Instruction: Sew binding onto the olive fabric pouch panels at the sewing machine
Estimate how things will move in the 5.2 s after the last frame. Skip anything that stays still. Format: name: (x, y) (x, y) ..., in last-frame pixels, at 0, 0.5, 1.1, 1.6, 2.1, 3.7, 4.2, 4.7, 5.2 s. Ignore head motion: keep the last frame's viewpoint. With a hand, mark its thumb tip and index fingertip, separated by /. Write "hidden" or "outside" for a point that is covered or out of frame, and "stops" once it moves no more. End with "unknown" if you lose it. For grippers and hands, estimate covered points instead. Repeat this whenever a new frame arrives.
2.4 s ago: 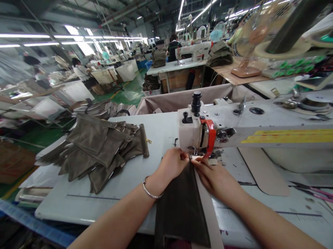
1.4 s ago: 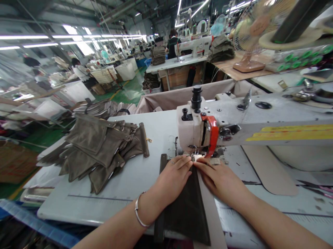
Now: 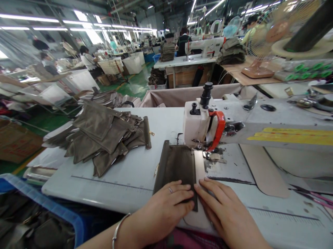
olive fabric pouch panel: (176, 174) (177, 161) (176, 153) (176, 142) (178, 135) hidden hidden hidden hidden
beige rounded strip: (201, 180) (200, 166) (200, 160) (198, 155) (198, 154) hidden hidden hidden hidden
beige rounded strip: (263, 169) (263, 169) (263, 169) (263, 169) (263, 169) (205, 200) (199, 196) stops
left hand: (189, 211)/(198, 207) (189, 195)/(198, 190) (190, 180)/(196, 178) (190, 165)/(194, 164) (190, 157)/(193, 156) (193, 174)/(198, 167) (192, 173)/(194, 162) (191, 171)/(194, 160) (191, 170)/(195, 160)
right hand: (208, 203)/(196, 187) (207, 198)/(197, 184) (205, 192)/(196, 179) (200, 179)/(194, 166) (199, 170)/(194, 158) unknown

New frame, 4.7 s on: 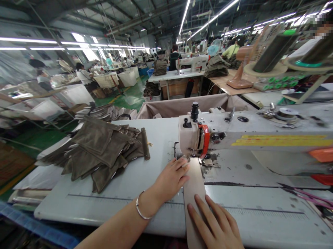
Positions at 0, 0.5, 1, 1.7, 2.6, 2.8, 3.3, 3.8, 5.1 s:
olive fabric pouch panel: (94, 136) (94, 136) (95, 138) (135, 172) (176, 205) (175, 203) (178, 202) (179, 202) (178, 194)
beige rounded strip: (197, 202) (196, 202) (194, 192) (197, 202) (203, 207) (203, 205) (204, 207) (204, 206) (200, 195)
left hand: (189, 178)/(192, 168) (189, 177)/(192, 167) (114, 141)/(123, 132) (124, 151)/(115, 132) (184, 165)/(187, 165) (186, 164)/(187, 166) (185, 160)/(186, 162) (185, 159)/(186, 161) (193, 235)/(197, 209)
right hand: (199, 230)/(190, 207) (196, 230)/(192, 205) (198, 192)/(193, 178) (198, 187)/(192, 176) (197, 176)/(192, 163) (197, 176)/(190, 164) (197, 176)/(191, 163) (197, 176)/(191, 163) (207, 217)/(196, 200)

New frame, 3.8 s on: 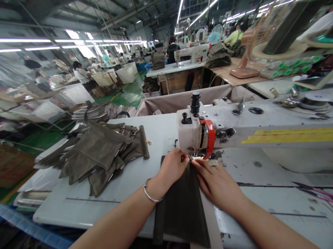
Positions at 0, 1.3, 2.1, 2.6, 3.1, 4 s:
olive fabric pouch panel: (182, 204) (180, 197) (177, 184) (178, 174) (178, 172) (177, 167)
beige rounded strip: (209, 210) (204, 198) (203, 185) (201, 176) (200, 174) (200, 170)
left hand: (187, 157)/(188, 159) (197, 243)/(201, 214) (194, 231)/(204, 221) (193, 188)/(200, 178) (191, 206)/(200, 188) (192, 203)/(199, 199)
right hand: (200, 176)/(193, 162) (212, 221)/(199, 203) (213, 219)/(200, 204) (211, 215)/(199, 197) (212, 205)/(198, 186) (211, 205)/(199, 191)

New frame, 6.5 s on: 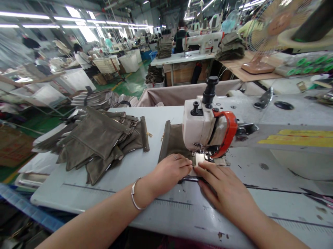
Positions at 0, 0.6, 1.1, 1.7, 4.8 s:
olive fabric pouch panel: (176, 143) (175, 141) (175, 135) (175, 133) hidden
left hand: (189, 174)/(193, 170) (191, 168)/(194, 166) (189, 160)/(194, 157) (187, 157)/(193, 156) (283, 172)/(267, 156)
right hand: (203, 183)/(196, 171) (203, 181)/(196, 168) (201, 177)/(195, 160) (201, 176)/(195, 159) (321, 209)/(315, 182)

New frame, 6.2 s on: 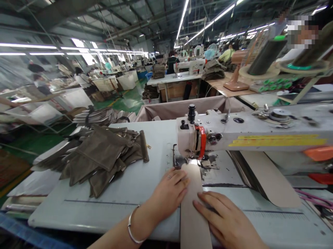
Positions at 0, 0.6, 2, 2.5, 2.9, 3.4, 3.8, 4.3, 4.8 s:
olive fabric pouch panel: (103, 147) (103, 147) (97, 143) (107, 144) (156, 197) (166, 214) (177, 208) stops
beige rounded strip: (194, 207) (197, 206) hidden (193, 196) (195, 204) (197, 209) (203, 209) stops
left hand: (188, 189)/(192, 180) (187, 184)/(192, 171) (121, 150)/(121, 140) (105, 137)/(105, 125) (160, 168)/(163, 160) (176, 168)/(181, 168) (186, 166)/(188, 166) (184, 163)/(187, 164) (187, 171)/(190, 168)
right hand: (213, 213)/(195, 203) (208, 196)/(195, 188) unknown

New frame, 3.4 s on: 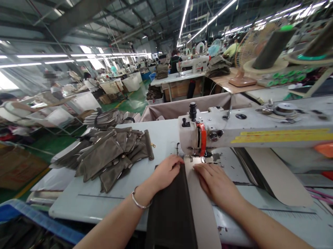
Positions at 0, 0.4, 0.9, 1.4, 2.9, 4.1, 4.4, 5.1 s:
olive fabric pouch panel: (171, 210) (181, 201) (181, 196) (181, 197) (178, 183) (176, 151) (175, 145) (174, 143)
beige rounded strip: (201, 206) (208, 206) (207, 205) (207, 205) (201, 185) (198, 165) (197, 162) (197, 162)
left hand: (180, 166)/(185, 166) (190, 164)/(192, 164) (188, 161)/(191, 162) (191, 169)/(194, 166) (194, 227)/(204, 219) (190, 175)/(196, 171) (190, 169)/(195, 166) (188, 164)/(193, 163)
right hand: (202, 178)/(194, 168) (202, 179)/(194, 165) (202, 179)/(193, 164) (202, 179)/(193, 167) (211, 218)/(200, 203) (204, 188)/(196, 177) (201, 179)/(195, 169) (201, 176)/(194, 165)

